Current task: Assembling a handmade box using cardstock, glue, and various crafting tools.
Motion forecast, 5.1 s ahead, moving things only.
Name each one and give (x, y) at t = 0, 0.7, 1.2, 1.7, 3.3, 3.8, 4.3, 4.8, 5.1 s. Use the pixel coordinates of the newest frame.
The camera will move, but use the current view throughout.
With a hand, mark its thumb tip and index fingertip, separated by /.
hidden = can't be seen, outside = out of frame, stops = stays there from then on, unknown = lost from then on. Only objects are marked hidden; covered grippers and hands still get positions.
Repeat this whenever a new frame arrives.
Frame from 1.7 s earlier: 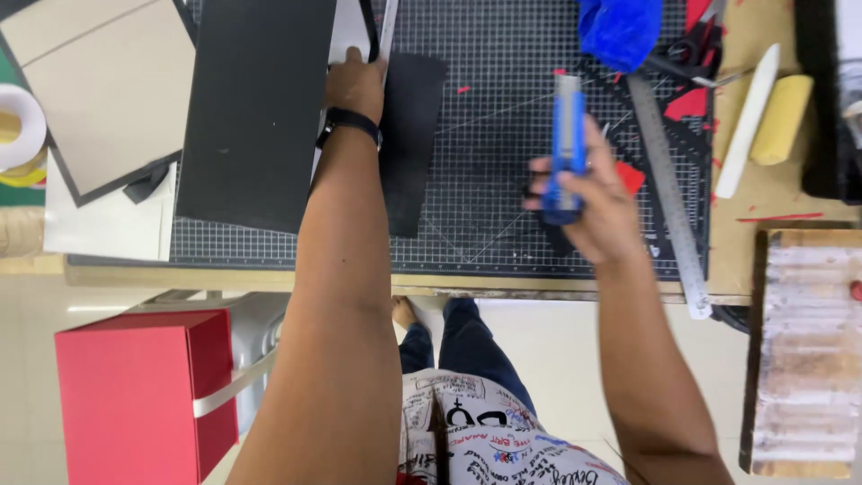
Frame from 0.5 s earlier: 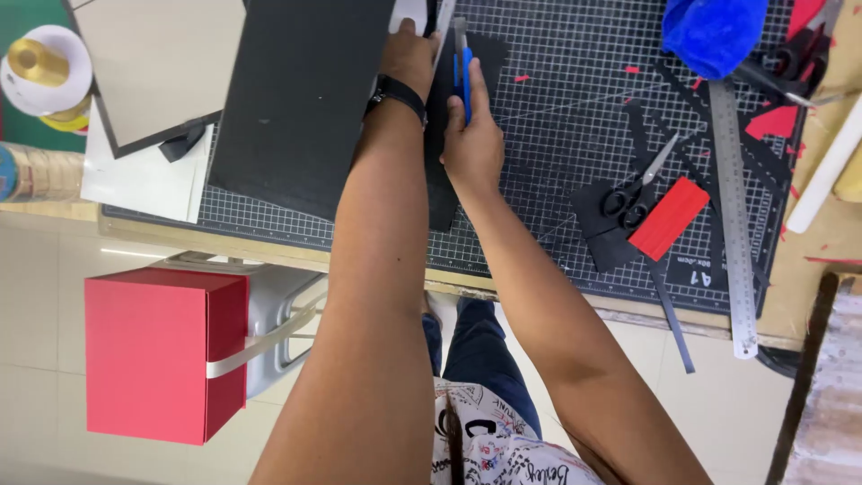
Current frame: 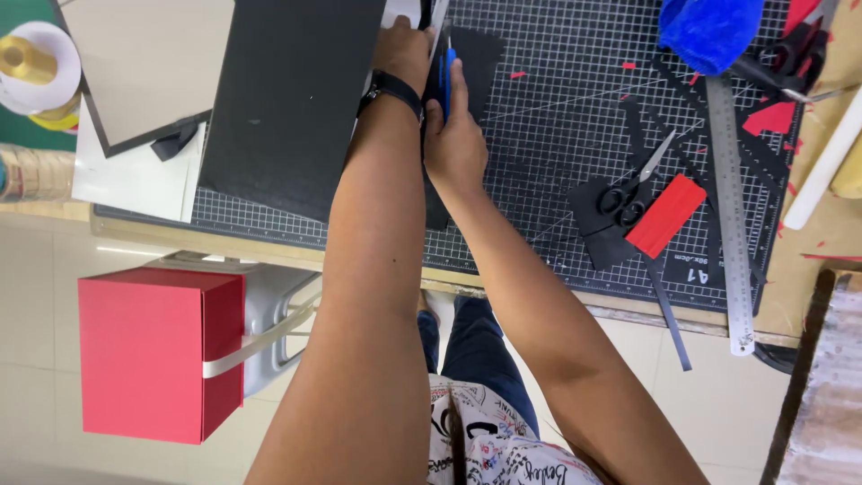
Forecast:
blue utility knife: (447, 78) (439, 116) (419, 198) hidden (480, 238) (452, 138) (641, 142) (651, 166) (651, 166)
black and white cardboard box: (296, 105) (296, 105) (296, 105) (296, 105) (286, 254) (167, 216) (125, 236) (193, 190) (278, 197)
L-shaped metal ruler: (438, 27) (438, 27) (438, 27) (438, 27) (438, 27) (438, 27) (438, 27) (422, 137) (539, 96)
black cardstock strip: (471, 88) (471, 88) (471, 88) (471, 88) (471, 88) (451, 150) (579, 129) (602, 109) (602, 109)
left hand: (434, 27)/(414, 35) (435, 36)/(417, 39) (399, 84)/(421, 63) (399, 118)/(412, 69) (390, 164)/(331, 70) (255, 169)/(142, 62) (297, 185)/(168, 83) (165, 153)/(51, 84) (272, 271)/(220, 246)
right hand: (433, 102)/(463, 62) (403, 165)/(430, 135) (385, 246)/(418, 195) (392, 251)/(403, 237) (449, 246)/(470, 248) (423, 180)/(482, 161) (620, 161)/(673, 150) (361, 338)/(353, 305) (573, 259)/(580, 242)

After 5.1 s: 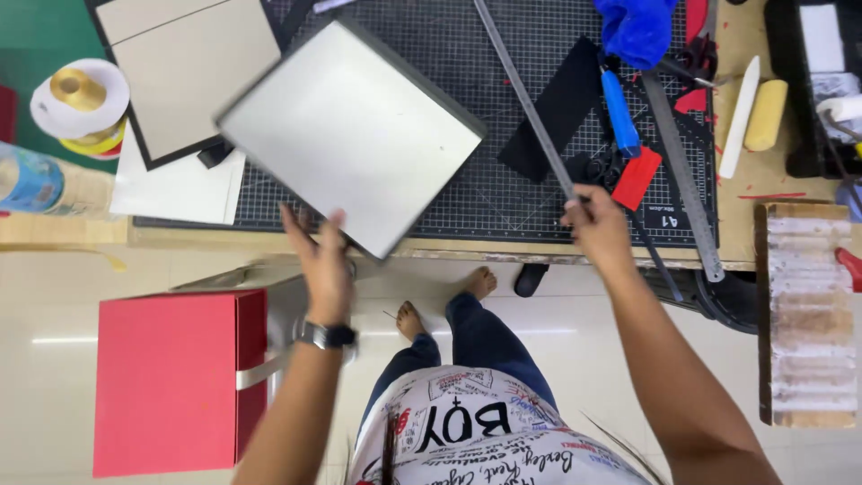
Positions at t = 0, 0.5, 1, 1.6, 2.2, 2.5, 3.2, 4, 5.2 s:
blue utility knife: (618, 110) (619, 89) (629, 83) (717, 132) (698, 131) stops
black and white cardboard box: (350, 137) (413, 148) (418, 182) (436, 185) (453, 175) (461, 172) (471, 169) (474, 167) (459, 160)
L-shaped metal ruler: (519, 88) (524, 63) stops
red plastic squeegee: (636, 178) (636, 178) (636, 178) (636, 178) (639, 164) (658, 58) (422, 88) (376, 141) (663, 132)
left hand: (335, 213)/(278, 207) (444, 173)/(440, 123) (400, 84)/(383, 83) (427, 74)/(413, 71) (422, 68)/(416, 73) (421, 64)/(420, 71) (409, 70)/(411, 76) (409, 74)/(412, 79) (392, 93)/(392, 69)
right hand: (567, 205)/(569, 192) (611, 112)/(640, 93) (624, 104)/(635, 79) (689, 164)/(725, 116) (632, 177)/(651, 170) (641, 72)/(668, 56) (427, 104)/(428, 58) (386, 155)/(367, 113) (639, 94)/(672, 69)

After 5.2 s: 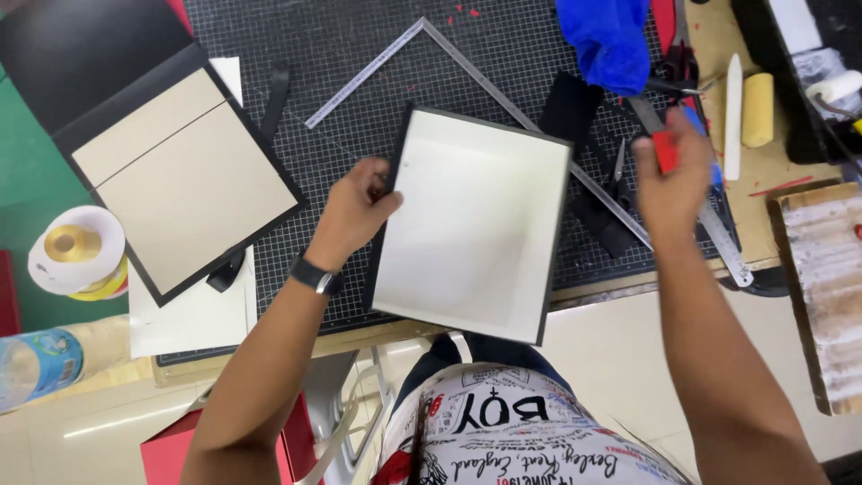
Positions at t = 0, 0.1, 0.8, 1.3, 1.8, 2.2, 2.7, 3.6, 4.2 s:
black and white cardboard box: (469, 224) (457, 209) (537, 212) (537, 199) (537, 206) (538, 216) (546, 199) (566, 190) (567, 190)
long brown glue brush: (855, 157) (855, 157) (855, 157) (855, 157) outside outside outside (656, 53) (755, 116)
left hand: (399, 196)/(392, 170) (389, 189)/(388, 168) (534, 125)/(554, 53) (539, 95)/(558, 41) (518, 109)/(527, 45) (504, 124)/(515, 49) (511, 113)/(525, 39) (515, 118)/(516, 28) (513, 115)/(526, 29)
right hand: (644, 141)/(674, 114) (564, 173)/(566, 148) (584, 202)/(561, 184) (850, 176)/(861, 200) outside outside outside (645, 31)/(613, 51) (746, 93)/(703, 120)

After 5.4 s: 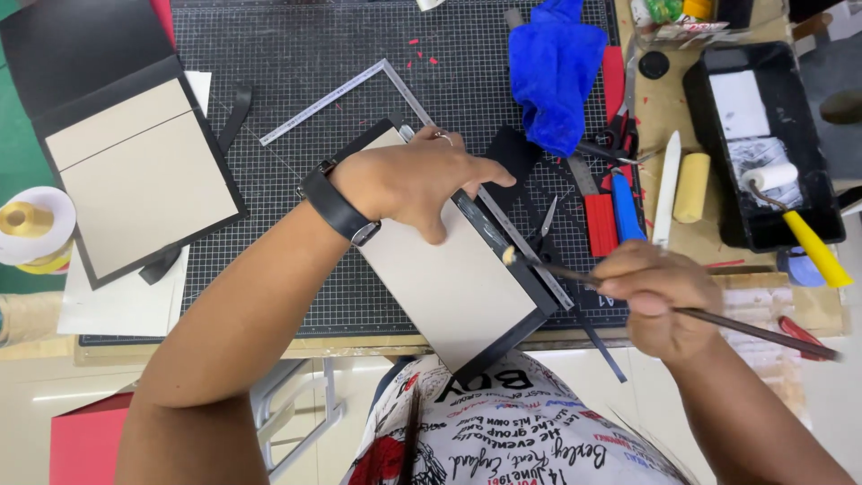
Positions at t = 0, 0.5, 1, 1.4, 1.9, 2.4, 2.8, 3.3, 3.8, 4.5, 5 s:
long brown glue brush: (667, 306) outside (809, 137) (797, 138) (644, 305) (712, 341) (682, 362) (744, 344) (704, 275) (693, 282) (700, 268)
left hand: (434, 231)/(510, 183) (435, 241)/(507, 186) (435, 271)/(500, 200) (456, 266)/(525, 198) (458, 271)/(532, 194) (448, 261)/(521, 214) (443, 266)/(504, 232) (450, 265)/(506, 240) (448, 269)/(494, 242) stops
right hand: (636, 302)/(605, 289) outside/(791, 244) (819, 117)/(799, 134) (843, 117)/(824, 130) (598, 290)/(577, 278) (661, 328)/(628, 315) (633, 349)/(603, 332) (718, 330)/(681, 332) (669, 264)/(645, 282) (670, 266)/(648, 286) (677, 255)/(653, 271)

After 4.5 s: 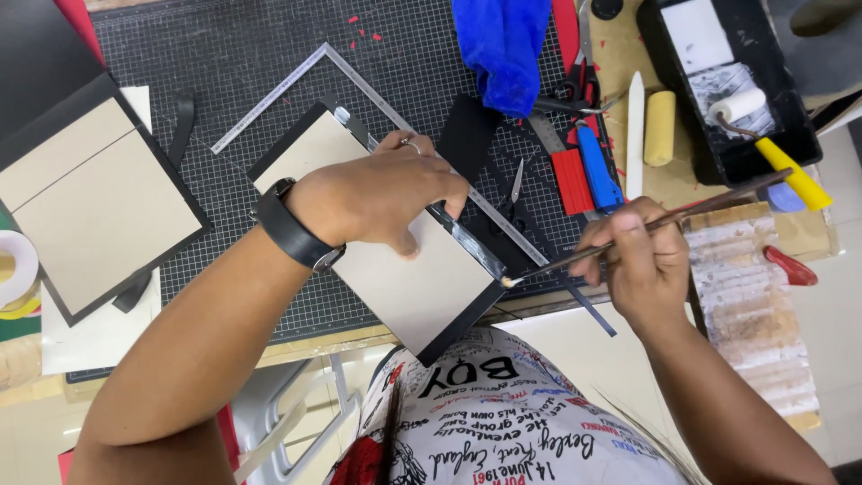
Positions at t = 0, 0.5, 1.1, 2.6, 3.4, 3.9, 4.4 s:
black and white cardboard box: (380, 234) (379, 233) (378, 236) (386, 229) (386, 225) (406, 234) (404, 234)
long brown glue brush: (646, 228) (653, 212) (631, 300) (685, 271) (688, 285) (577, 250) (625, 232)
left hand: (402, 256)/(445, 218) (402, 254)/(444, 216) (418, 284)/(455, 236) (446, 316)/(482, 282) (442, 310)/(488, 280) (395, 227)/(425, 172) (393, 226)/(418, 174)
right hand: (622, 215)/(604, 239) (628, 202)/(608, 223) (589, 293)/(565, 279) (664, 267)/(629, 275) (663, 278)/(631, 289) (523, 237)/(508, 240) (571, 230)/(543, 240)

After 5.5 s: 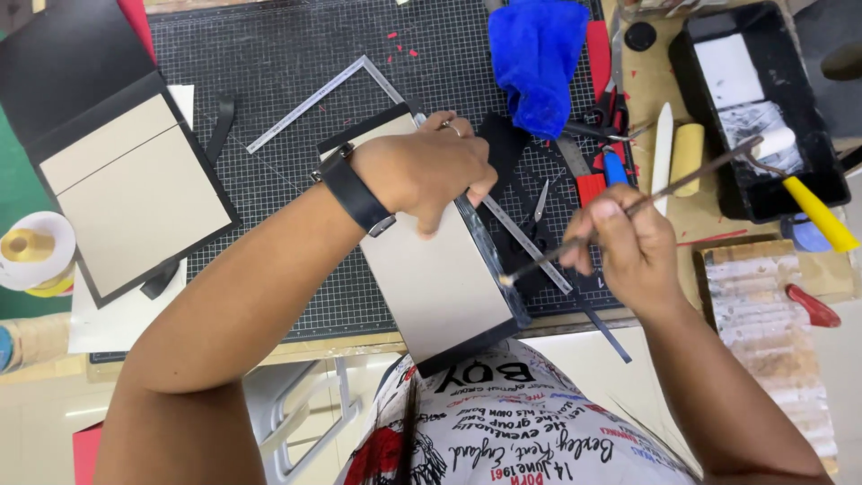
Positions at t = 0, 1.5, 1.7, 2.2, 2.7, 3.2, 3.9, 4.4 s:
black and white cardboard box: (424, 242) (434, 228) (434, 227) (434, 226) (438, 228) (435, 227) stops
long brown glue brush: (633, 209) (605, 167) (574, 165) (611, 134) (532, 147) (586, 140) (612, 145) (567, 90)
left hand: (418, 240)/(461, 207) (402, 204)/(427, 143) (403, 207)/(427, 142) (397, 208)/(421, 139) (401, 211)/(426, 142) stops
right hand: (606, 205)/(583, 233) (559, 164)/(532, 185) (523, 157)/(506, 174) (547, 141)/(530, 169) (483, 140)/(471, 150) (551, 143)/(536, 177) (571, 151)/(550, 180) (529, 95)/(518, 131)

